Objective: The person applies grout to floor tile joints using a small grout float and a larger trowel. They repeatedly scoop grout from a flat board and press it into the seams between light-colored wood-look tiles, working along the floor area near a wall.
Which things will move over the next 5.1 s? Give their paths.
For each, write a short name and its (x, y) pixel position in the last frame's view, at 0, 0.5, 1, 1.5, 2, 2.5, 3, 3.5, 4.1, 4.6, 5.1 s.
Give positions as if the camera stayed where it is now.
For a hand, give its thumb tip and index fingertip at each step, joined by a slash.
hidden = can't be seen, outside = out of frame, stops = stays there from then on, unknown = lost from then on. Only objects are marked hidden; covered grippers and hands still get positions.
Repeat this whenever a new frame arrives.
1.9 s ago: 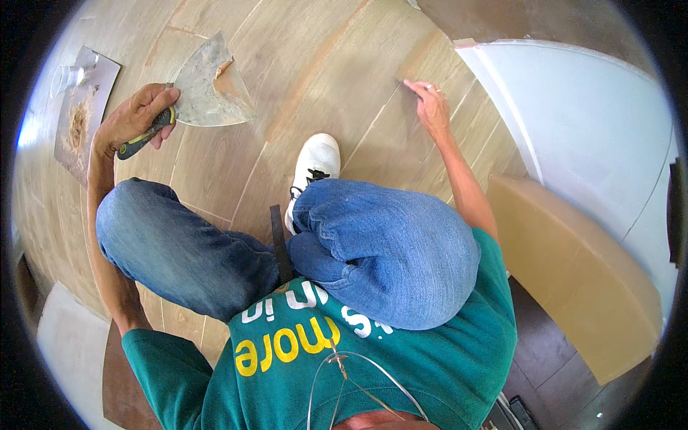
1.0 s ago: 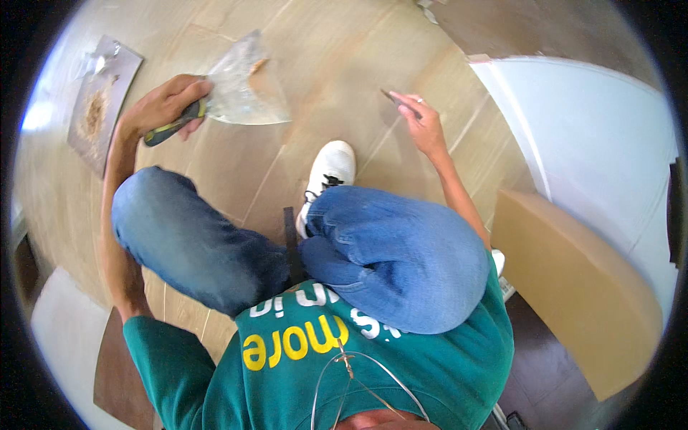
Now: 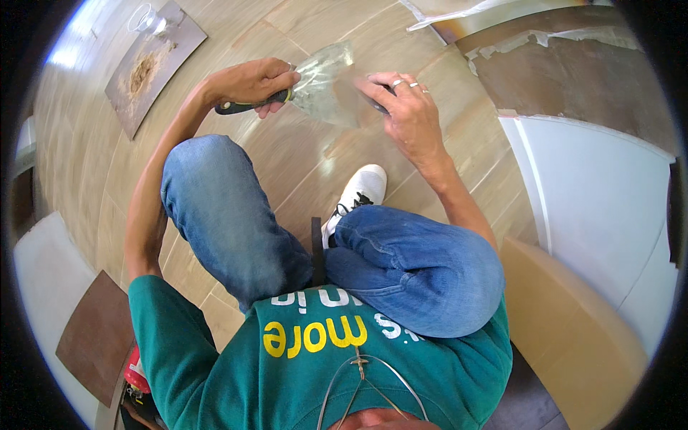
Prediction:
wide metal putty knife with black and yellow handle: (306, 89) (290, 91) (286, 94) (294, 91) (289, 93) stops
small dark grout scraper: (371, 97) (449, 127) (449, 149) (451, 150) (448, 153) (447, 155) (453, 151) (458, 142) (445, 157) (446, 160) (439, 155)
left hand: (298, 75)/(275, 100) (290, 77)/(272, 100) (282, 78)/(265, 101) stops
right hand: (381, 102)/(357, 83) (454, 138)/(438, 124) (460, 157)/(448, 142) (461, 154)/(448, 141) (459, 161)/(449, 146) (452, 161)/(441, 148) (462, 164)/(450, 147) (467, 151)/(454, 136) (453, 165)/(440, 152) (456, 168)/(440, 156) (449, 164)/(436, 150)

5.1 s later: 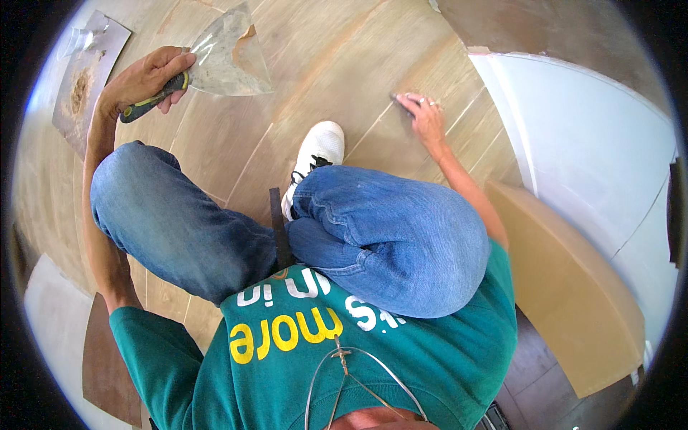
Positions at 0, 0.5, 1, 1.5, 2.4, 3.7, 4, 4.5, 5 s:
wide metal putty knife with black and yellow handle: (206, 67) (218, 60) (232, 55) (236, 61) (208, 70) (200, 69) (209, 63) (206, 64) (198, 71)
small dark grout scraper: (405, 103) (363, 60) (355, 66) (342, 87) (411, 96) (386, 138) (391, 146) (392, 143) (382, 148)
left hand: (195, 51)/(188, 78) (202, 46)/(191, 78) (213, 43)/(201, 78) (232, 43)/(215, 68) (194, 54)/(185, 82) (188, 55)/(177, 82) (194, 50)/(180, 76) (194, 48)/(180, 75) (183, 57)/(170, 85)
right hand: (418, 112)/(401, 98) (359, 79)/(353, 55) (354, 70)/(329, 51) (365, 83)/(332, 78) (424, 103)/(406, 89) (392, 156)/(390, 131) (394, 160)/(392, 135) (398, 166)/(398, 140) (389, 164)/(389, 139)

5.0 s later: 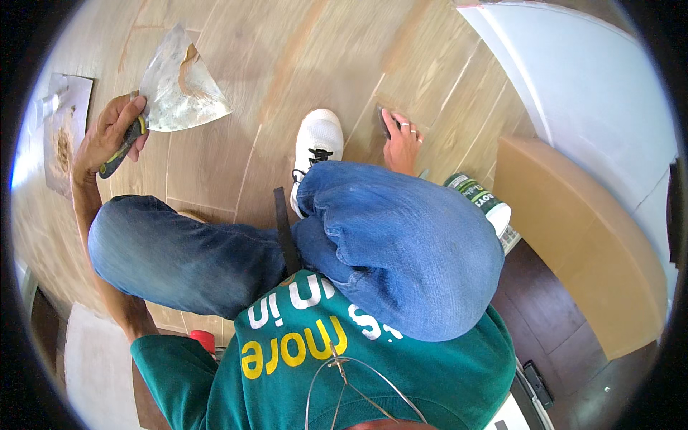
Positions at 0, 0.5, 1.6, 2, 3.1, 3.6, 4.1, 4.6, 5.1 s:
wide metal putty knife with black and yellow handle: (165, 101) (165, 103) (205, 84) (205, 79) (182, 104) (181, 103) (180, 101) stops
small dark grout scraper: (384, 121) (382, 111) (283, 46) (325, 101) (390, 129) (411, 137) (421, 142) (424, 143) (421, 131)
left hand: (144, 94)/(142, 124) (147, 97)/(144, 127) (194, 68)/(182, 105) (191, 69)/(176, 98) (166, 90)/(153, 123) (164, 89)/(153, 119) unknown
right hand: (394, 137)/(388, 111) (385, 123)/(376, 104) (317, 46)/(271, 39) (349, 97)/(315, 93) (400, 141)/(394, 118) (412, 151)/(411, 128) (421, 156)/(421, 132) (427, 154)/(424, 133) (420, 141)/(421, 126)

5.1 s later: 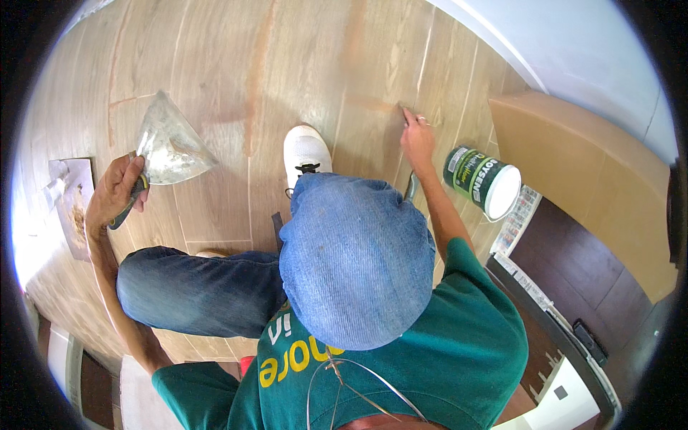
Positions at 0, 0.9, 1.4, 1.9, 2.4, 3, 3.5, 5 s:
small dark grout scraper: (405, 115) (384, 121) (357, 123) (380, 123) (198, 131) (214, 100) (381, 106) (400, 122)
left hand: (140, 155)/(141, 183) (139, 159)/(141, 183) (140, 157)/(141, 182) (139, 156)/(141, 182) (141, 154)/(150, 184) (156, 150)/(154, 179) (146, 153)/(147, 178) (139, 160)/(141, 185)
right hand: (407, 126)/(405, 110) (390, 134)/(384, 109) (364, 134)/(355, 111) (383, 131)/(374, 114) (218, 152)/(190, 151) (246, 89)/(204, 98) (388, 114)/(368, 106) (409, 134)/(401, 115)

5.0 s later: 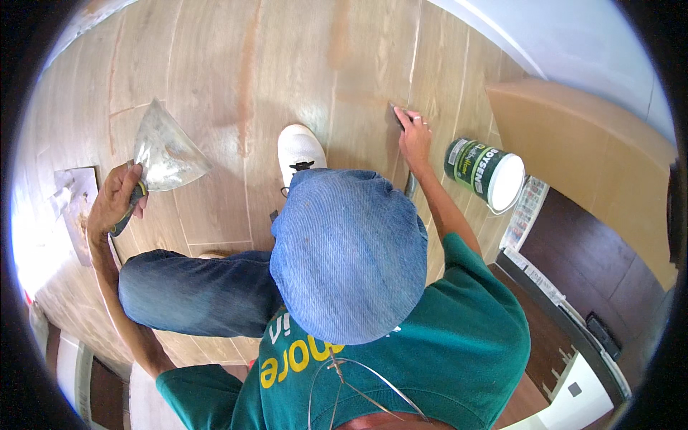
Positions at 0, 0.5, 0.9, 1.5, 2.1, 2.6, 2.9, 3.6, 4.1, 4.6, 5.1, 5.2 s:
wide metal putty knife with black and yellow handle: (157, 164) (158, 164) (159, 163) (158, 162) (160, 164) (161, 163) (150, 159) (158, 159) (155, 166) (142, 166) (154, 148) (163, 143)
small dark grout scraper: (399, 117) (382, 114) (384, 115) (371, 110) (348, 110) (203, 129) (374, 91) (374, 100) (262, 96) (210, 82) (238, 74) (246, 65)
left hand: (138, 161)/(141, 186) (140, 160)/(142, 186) (139, 162)/(141, 185) (139, 160)/(142, 184) (139, 161)/(142, 188) (141, 160)/(147, 189) (127, 160)/(137, 185) (132, 158)/(142, 184) (135, 159)/(141, 184) (125, 162)/(138, 186) (133, 147)/(144, 175) (142, 142)/(149, 174)
right hand: (408, 128)/(399, 110) (388, 125)/(384, 108) (390, 125)/(385, 108) (377, 123)/(367, 102) (349, 119)/(344, 99) (222, 144)/(195, 155) (369, 94)/(364, 86) (371, 96)/(371, 88) (270, 80)/(257, 77) (214, 93)/(210, 83) (254, 78)/(224, 75) (249, 67)/(213, 66)

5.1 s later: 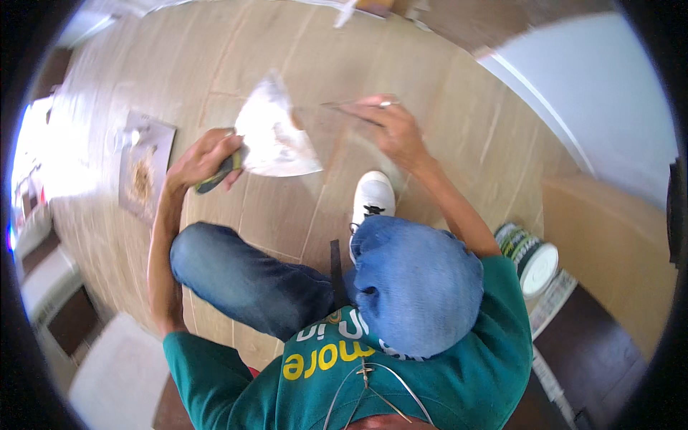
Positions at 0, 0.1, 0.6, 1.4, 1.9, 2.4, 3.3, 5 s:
small dark grout scraper: (353, 113) (366, 110) (350, 160) (520, 94) (518, 98) (519, 99) (511, 116) (507, 114)
right hand: (364, 122)/(341, 109) (366, 112)/(339, 100) (373, 147)/(347, 154) (518, 94)/(515, 86) (518, 103)/(513, 93) (519, 104)/(514, 94) (514, 116)/(507, 105) (514, 116)/(503, 106)

